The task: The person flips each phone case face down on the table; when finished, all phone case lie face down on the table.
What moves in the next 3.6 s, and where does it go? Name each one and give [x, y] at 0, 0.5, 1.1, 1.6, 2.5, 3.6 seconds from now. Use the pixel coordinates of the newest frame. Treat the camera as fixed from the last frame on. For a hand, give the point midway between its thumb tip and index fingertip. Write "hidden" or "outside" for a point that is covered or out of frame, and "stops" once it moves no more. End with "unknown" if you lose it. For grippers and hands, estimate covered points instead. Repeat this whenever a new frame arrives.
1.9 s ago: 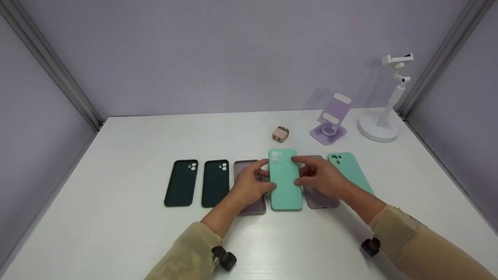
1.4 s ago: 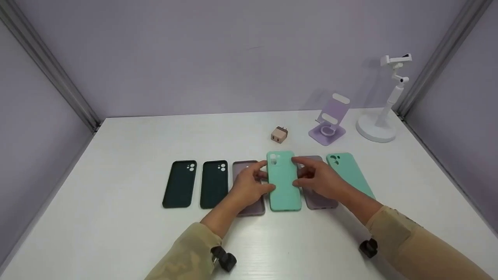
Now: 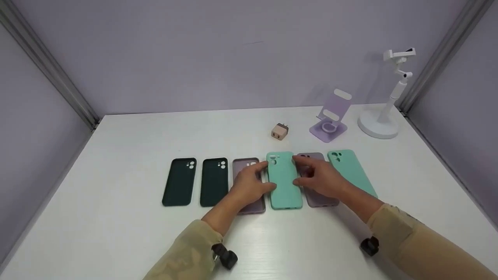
left hand: [272, 171] [272, 170] [257, 163] [237, 168] [241, 178] [242, 181]
right hand: [293, 167] [293, 168] [289, 161] [267, 166] [259, 177] [259, 179]

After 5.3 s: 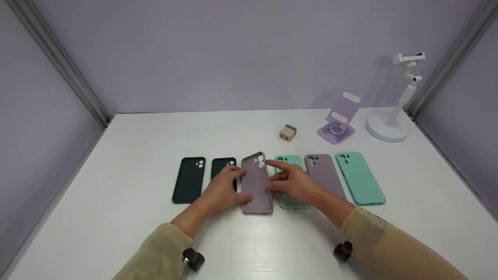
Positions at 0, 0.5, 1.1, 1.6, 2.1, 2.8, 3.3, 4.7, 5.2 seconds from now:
left hand: [250, 180] [249, 180] [256, 176] [260, 176] [264, 175] [266, 175] [263, 172] [251, 162] [250, 158]

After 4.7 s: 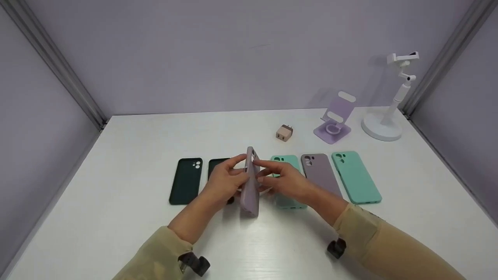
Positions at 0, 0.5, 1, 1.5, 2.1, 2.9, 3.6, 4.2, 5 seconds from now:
mauve phone case: [251, 181] [252, 175] [254, 170] [253, 172] [253, 174] [254, 179] stops
right hand: [256, 168] [257, 167] [261, 162] [263, 161] [263, 162] [263, 168] stops

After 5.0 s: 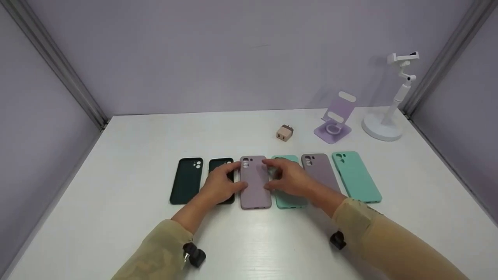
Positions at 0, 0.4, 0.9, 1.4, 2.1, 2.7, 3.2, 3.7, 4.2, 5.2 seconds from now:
dark green phone case: [221, 180] [221, 180] [221, 180] [221, 180] [220, 182] [220, 181] [221, 180] [222, 179] [223, 177] [233, 177]
left hand: [244, 170] [235, 164] [210, 164] [210, 169] [214, 172] [212, 172] [212, 167] [214, 165] [220, 161] [235, 166]
right hand: [264, 171] [268, 164] [247, 165] [233, 168] [232, 174] [231, 176] [232, 177] [229, 176] [230, 165] [236, 158]

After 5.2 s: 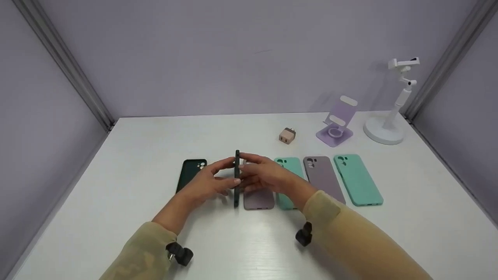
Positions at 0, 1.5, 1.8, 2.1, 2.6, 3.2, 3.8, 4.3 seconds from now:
dark green phone case: [237, 178] [240, 175] [238, 172] [236, 169] [230, 169] [227, 173] [226, 177] [226, 179]
left hand: [239, 168] [241, 170] [238, 166] [234, 163] [225, 161] [221, 164] [220, 169] [220, 171]
right hand: [240, 159] [244, 156] [244, 152] [244, 151] [244, 155] [240, 161] [239, 168] [239, 171]

